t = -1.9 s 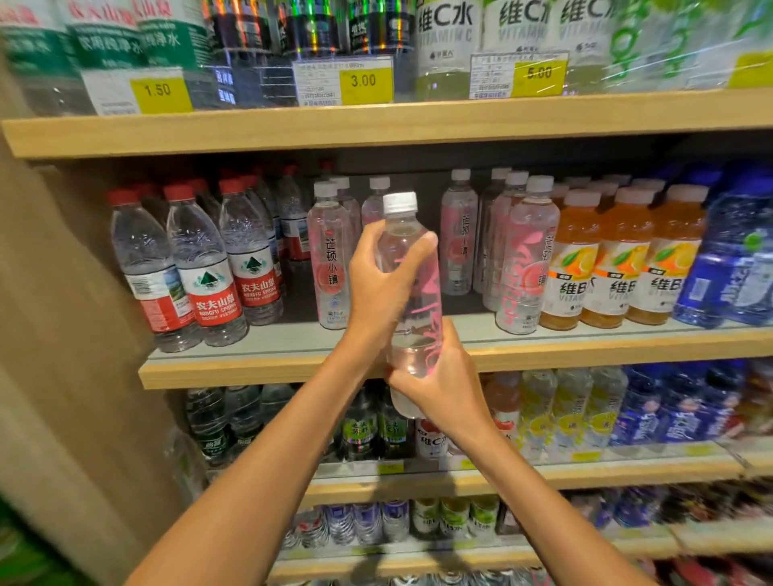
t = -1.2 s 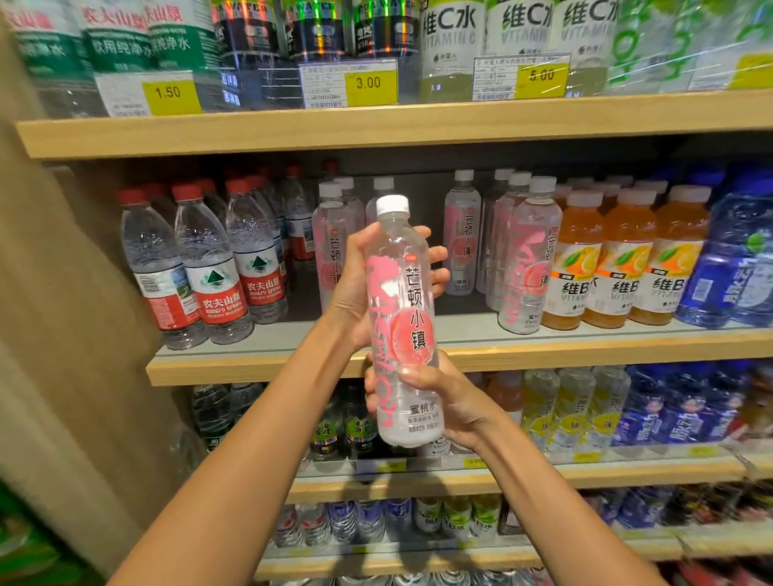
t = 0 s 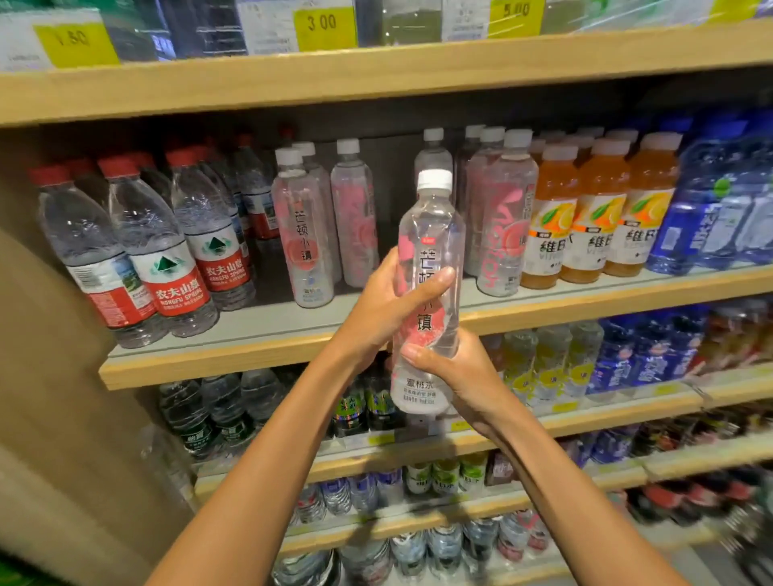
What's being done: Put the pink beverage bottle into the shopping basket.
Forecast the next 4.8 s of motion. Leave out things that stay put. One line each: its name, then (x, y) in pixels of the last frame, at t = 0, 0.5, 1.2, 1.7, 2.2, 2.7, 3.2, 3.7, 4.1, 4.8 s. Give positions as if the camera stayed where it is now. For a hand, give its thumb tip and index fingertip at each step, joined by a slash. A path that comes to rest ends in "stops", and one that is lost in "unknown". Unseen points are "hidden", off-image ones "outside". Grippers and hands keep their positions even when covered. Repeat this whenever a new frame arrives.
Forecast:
pink peach drink bottle: (428, 294) (586, 553) outside outside outside outside outside outside outside outside
left hand: (452, 271)/(440, 241) (616, 530)/(609, 524) outside outside outside outside outside outside outside outside
right hand: (399, 350)/(395, 331) outside outside outside outside outside outside outside outside outside

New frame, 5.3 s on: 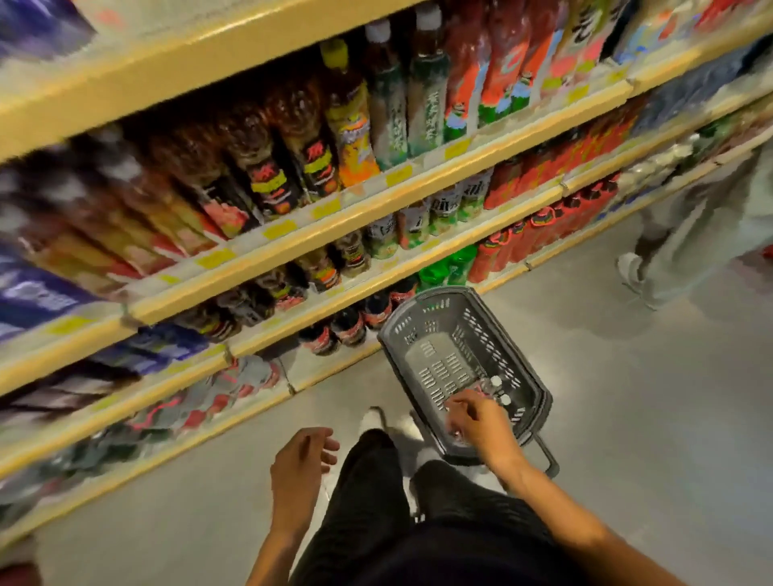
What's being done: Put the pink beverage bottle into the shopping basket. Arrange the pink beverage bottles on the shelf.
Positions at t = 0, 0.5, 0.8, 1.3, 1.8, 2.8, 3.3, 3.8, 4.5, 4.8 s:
left hand: (315, 434)/(334, 435) outside outside outside outside outside outside outside outside outside
right hand: (450, 405)/(443, 408) (296, 480)/(284, 491) outside outside outside outside outside outside outside outside

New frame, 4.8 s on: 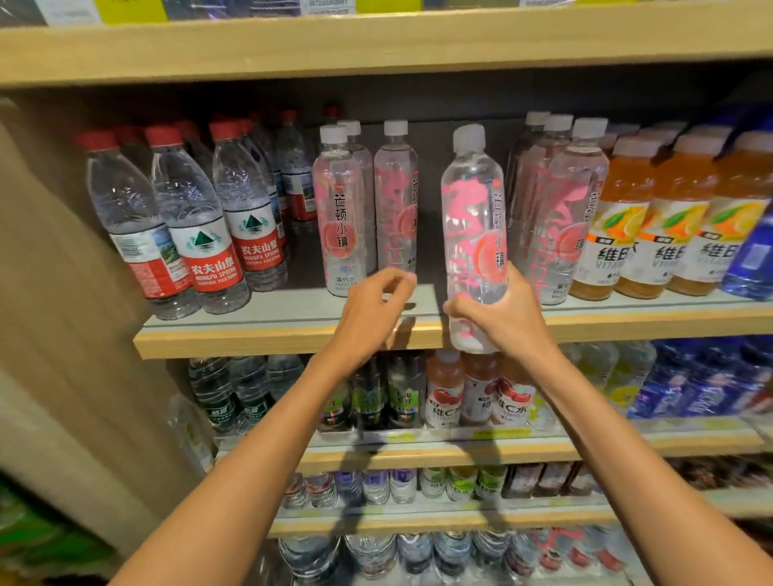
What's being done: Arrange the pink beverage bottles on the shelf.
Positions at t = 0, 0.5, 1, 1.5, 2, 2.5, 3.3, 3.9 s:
pink peach drink bottle: (475, 239) (421, 297) (409, 307) (425, 274) (401, 292) (373, 273) (325, 235) (335, 228)
left hand: (413, 272)/(419, 283) (452, 203)/(436, 210) (408, 162)/(471, 180) (438, 167)/(431, 185) (416, 168)/(447, 194) (345, 196)/(369, 213) (317, 324)/(311, 313) (318, 326)/(311, 313)
right hand: (443, 305)/(468, 274) (391, 370)/(418, 325) (403, 380)/(349, 361) (385, 340)/(423, 305) (408, 359)/(368, 338) (339, 323)/(357, 298) (309, 273)/(349, 243) (313, 263)/(356, 245)

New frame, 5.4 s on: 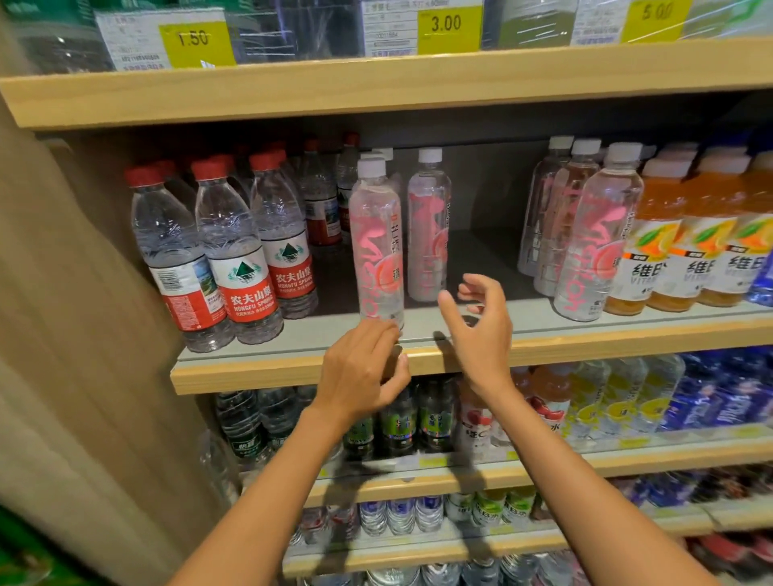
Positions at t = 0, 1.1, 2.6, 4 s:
pink peach drink bottle: (599, 233) (582, 234) (532, 269) (513, 253)
left hand: (401, 349)/(394, 336) (494, 342)/(473, 331) (524, 181)/(539, 199) (470, 192)/(485, 205)
right hand: (441, 293)/(462, 276) (540, 270)/(585, 253) (523, 321)/(467, 317) (474, 315)/(473, 291)

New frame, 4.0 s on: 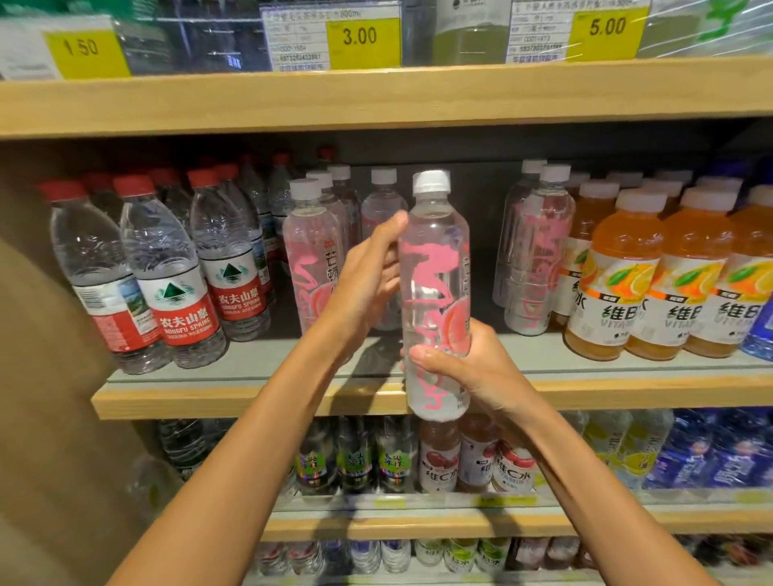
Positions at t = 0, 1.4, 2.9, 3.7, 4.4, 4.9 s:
pink peach drink bottle: (435, 297) (370, 255) (406, 245) stops
pink peach drink bottle: (540, 251) (540, 251) (523, 245) (471, 294) (449, 317) (468, 302)
left hand: (409, 221)/(431, 234) (385, 391)/(386, 372) (479, 390)/(459, 374) (470, 222)/(465, 238) (450, 218)/(492, 234) (433, 223)/(440, 237)
right hand: (404, 360)/(413, 329) (356, 302)/(369, 294) (487, 285)/(548, 272) (436, 356)/(467, 315) (448, 374)/(380, 372) (438, 369)/(427, 353)

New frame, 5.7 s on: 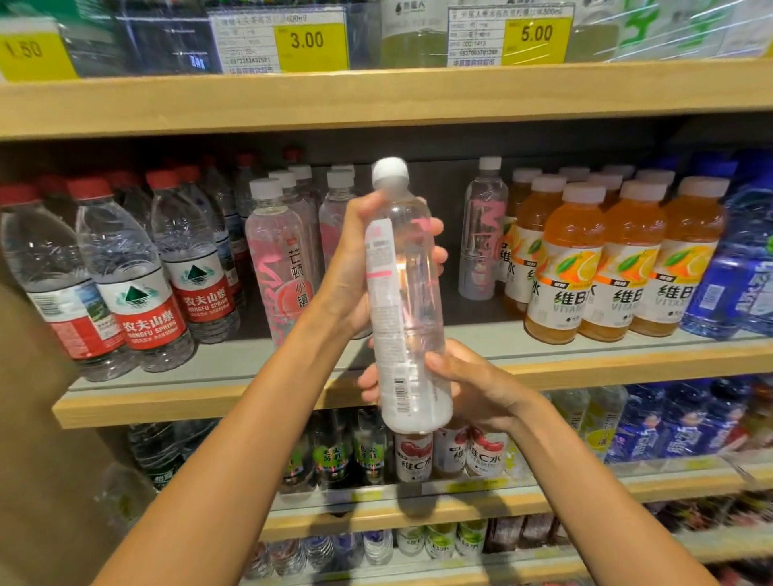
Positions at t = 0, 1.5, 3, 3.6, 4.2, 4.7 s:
pink peach drink bottle: (403, 297) (350, 273) (337, 266) stops
pink peach drink bottle: (483, 230) (483, 230) (483, 230) (474, 227) (461, 231) (448, 275)
left hand: (391, 193)/(432, 212) (272, 383)/(264, 362) (443, 375)/(429, 355) (447, 375)/(425, 360) (446, 366)/(428, 354) (429, 212)/(450, 229)
right hand: (411, 357)/(366, 348) (327, 321)/(368, 296) (460, 286)/(476, 290) (446, 265)/(497, 255) (438, 279)/(462, 263) (426, 341)/(449, 307)

